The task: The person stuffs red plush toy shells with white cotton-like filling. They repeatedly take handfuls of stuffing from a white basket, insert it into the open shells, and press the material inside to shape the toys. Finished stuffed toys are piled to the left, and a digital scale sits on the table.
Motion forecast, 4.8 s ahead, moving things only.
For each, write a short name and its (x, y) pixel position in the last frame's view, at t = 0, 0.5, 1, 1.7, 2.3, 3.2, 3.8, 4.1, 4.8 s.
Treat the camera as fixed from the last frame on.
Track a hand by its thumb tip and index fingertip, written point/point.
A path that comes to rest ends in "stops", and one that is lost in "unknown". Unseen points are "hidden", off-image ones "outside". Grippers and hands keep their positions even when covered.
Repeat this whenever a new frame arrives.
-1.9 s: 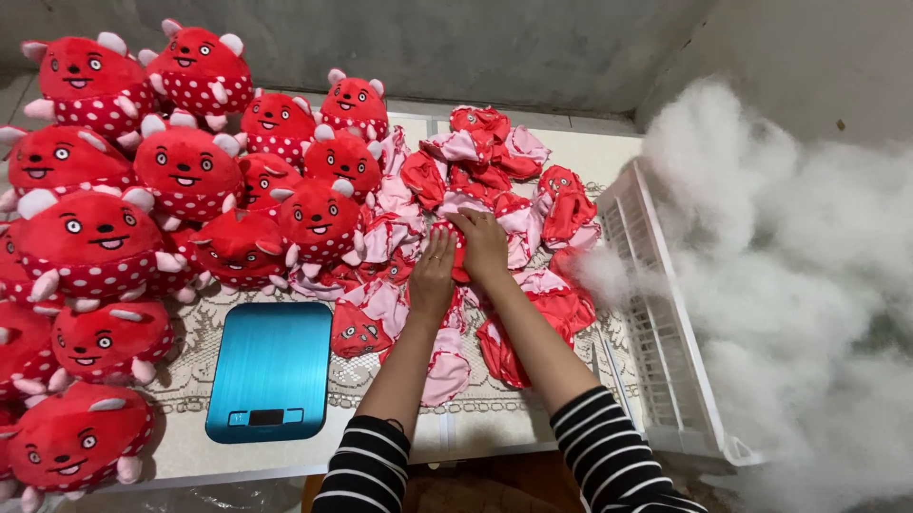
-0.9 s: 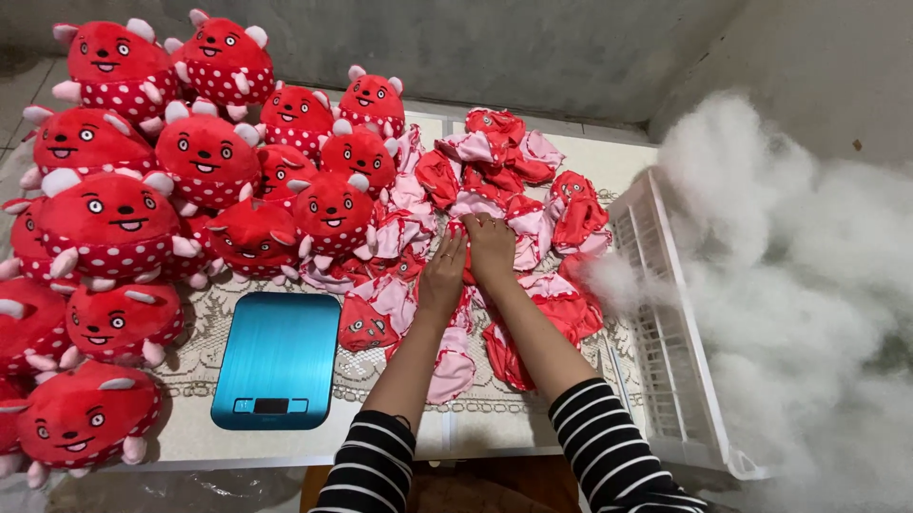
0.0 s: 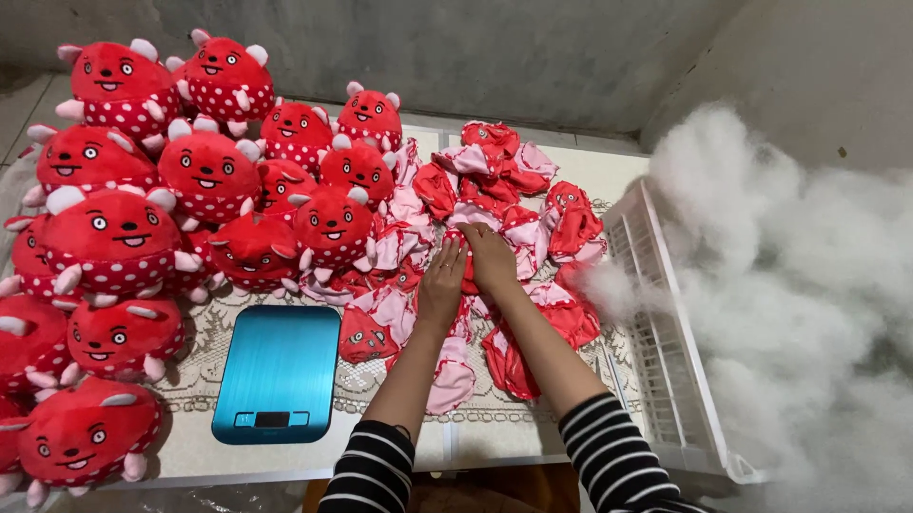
left hand: (455, 266)/(466, 246) (451, 273)/(463, 240) (458, 277)/(472, 249) (468, 284)/(468, 266) (456, 268)/(467, 244) (448, 269)/(460, 243) (452, 260)/(451, 260) (461, 261)/(458, 267) (460, 265)/(467, 247)
right hand: (472, 249)/(457, 224) (468, 283)/(464, 254) (482, 261)/(472, 254) (488, 259)/(486, 268) (480, 263)/(470, 254) (484, 260)/(479, 262) (472, 263)/(464, 248) (472, 264)/(462, 250) (478, 259)/(471, 258)

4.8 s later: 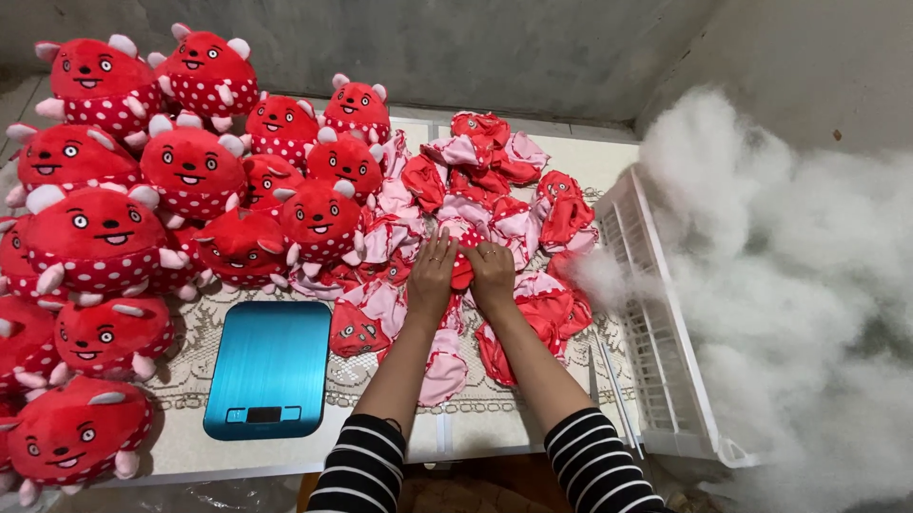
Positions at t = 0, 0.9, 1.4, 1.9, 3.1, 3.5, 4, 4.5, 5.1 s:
small tuft of white stuffing: hidden hidden hidden hidden (586, 268) (569, 258) (564, 255) (566, 258) (558, 260)
wispy clump of white stuffing: (599, 276) (599, 276) (599, 276) (599, 276) (639, 285) (635, 277) stops
left hand: (450, 256)/(457, 238) (447, 256)/(454, 237) (448, 257)/(455, 239) (463, 273)/(464, 228) (580, 285)/(589, 236) (559, 251)/(561, 244) (559, 252)/(565, 240) (552, 246)/(553, 240) (554, 246)/(551, 245)
right hand: (468, 249)/(461, 248) (464, 251)/(456, 237) (468, 253)/(458, 242) (468, 248)/(459, 223) (592, 266)/(588, 248) (566, 277)/(576, 228) (570, 259)/(573, 236) (587, 259)/(584, 260) (576, 260)/(571, 240)

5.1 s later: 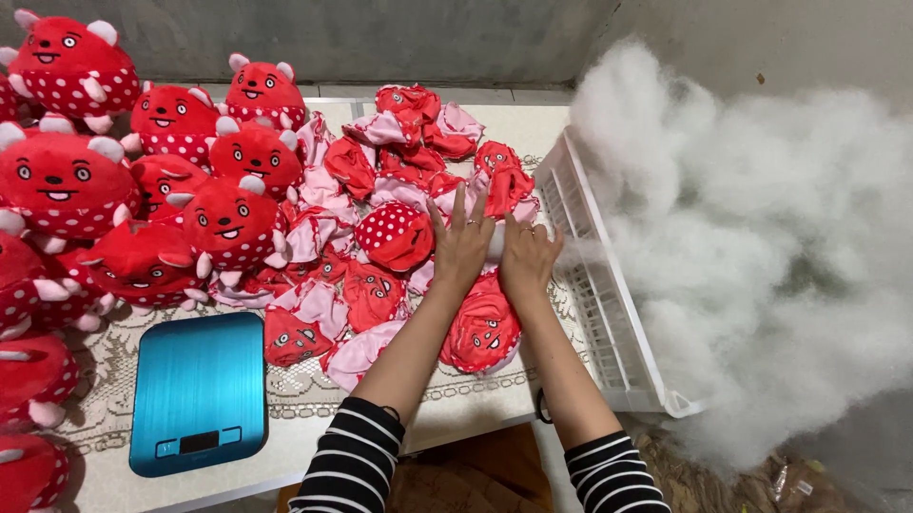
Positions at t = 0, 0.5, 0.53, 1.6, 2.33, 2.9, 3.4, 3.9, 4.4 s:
small tuft of white stuffing: (495, 238) (477, 232) (478, 232) (441, 228) (408, 247) hidden hidden (405, 245) hidden
wispy clump of white stuffing: (571, 252) (554, 246) (555, 246) (524, 244) stops
left hand: (489, 225)/(487, 224) (468, 220)/(464, 219) (468, 220)/(464, 219) (403, 262)/(397, 217) (398, 234)/(386, 204) (397, 239)/(394, 214) (402, 247)/(404, 217) (398, 250)/(379, 208) (399, 243)/(392, 214)
right hand: (514, 236)/(507, 216) (543, 238)/(542, 223) (541, 239)/(540, 220) (447, 236)/(436, 206) (415, 253)/(405, 230) (398, 230)/(385, 205) (400, 215)/(403, 208) (407, 256)/(406, 215) (413, 219)/(400, 193)

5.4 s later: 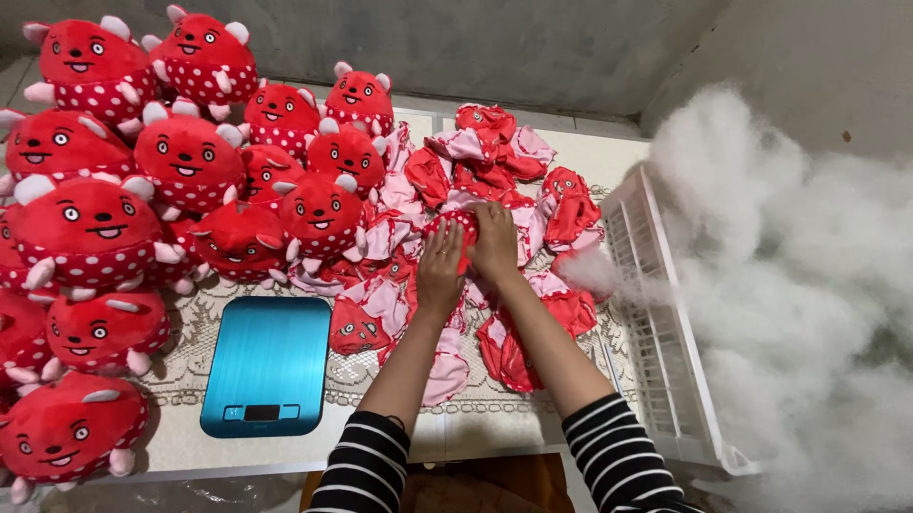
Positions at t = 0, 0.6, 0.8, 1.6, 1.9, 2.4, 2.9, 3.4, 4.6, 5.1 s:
left hand: (464, 256)/(462, 225) (457, 258)/(452, 217) (459, 260)/(450, 217) (459, 268)/(451, 217) (453, 254)/(455, 227) (464, 257)/(460, 236) (461, 250)/(453, 222) (467, 258)/(465, 229) (468, 263)/(476, 238) (469, 266)/(472, 239)
right hand: (465, 237)/(463, 213) (468, 245)/(448, 218) (469, 253)/(448, 214) (472, 258)/(452, 209) (458, 254)/(449, 229) (463, 247)/(444, 210) (471, 273)/(467, 223) (467, 255)/(485, 249) (476, 247)/(475, 242) (474, 255)/(474, 245)

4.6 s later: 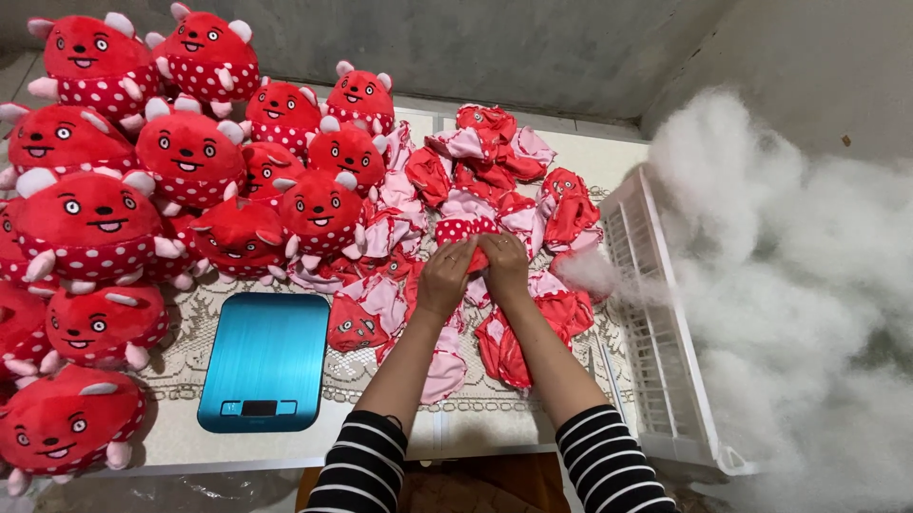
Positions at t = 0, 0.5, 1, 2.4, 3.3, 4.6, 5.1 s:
wispy clump of white stuffing: (585, 271) (585, 271) (585, 271) (585, 271) (585, 271) (585, 271) (643, 288)
left hand: (469, 260)/(478, 236) (470, 264)/(473, 237) (464, 264)/(469, 238) (453, 256)/(465, 235) (465, 248)/(458, 254) (495, 251)/(477, 205) (573, 281)/(589, 236)
right hand: (477, 245)/(476, 240) (475, 254)/(475, 243) (462, 255)/(469, 231) (472, 253)/(468, 238) (476, 252)/(467, 240) (496, 248)/(501, 215) (579, 280)/(583, 252)

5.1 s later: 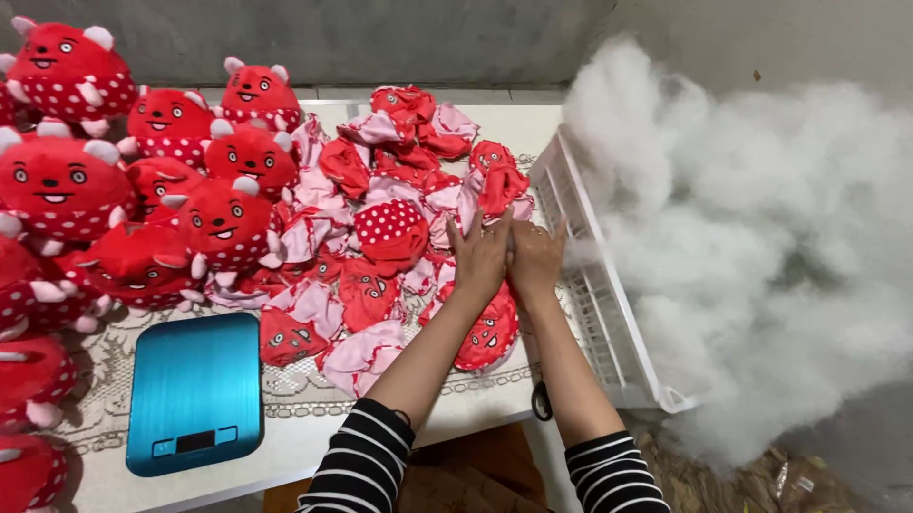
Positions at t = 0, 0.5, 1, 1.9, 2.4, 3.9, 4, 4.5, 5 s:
small tuft of white stuffing: (509, 239) (505, 240) (501, 239) (448, 228) (402, 219) (400, 251) (397, 251) (376, 190) hidden
wispy clump of white stuffing: (571, 251) (571, 253) (572, 255) (524, 248) stops
left hand: (504, 255)/(511, 208) (493, 234)/(500, 214) (484, 232)/(484, 227) (438, 234)/(434, 222) (392, 247)/(382, 210) (392, 245)/(381, 216) stops
right hand: (511, 253)/(510, 225) (513, 241)/(512, 223) (521, 241)/(521, 238) (443, 232)/(440, 193) (395, 229)/(393, 223) (401, 267)/(393, 246) (400, 256)/(390, 244) (383, 215)/(369, 195) (398, 252)/(386, 236)

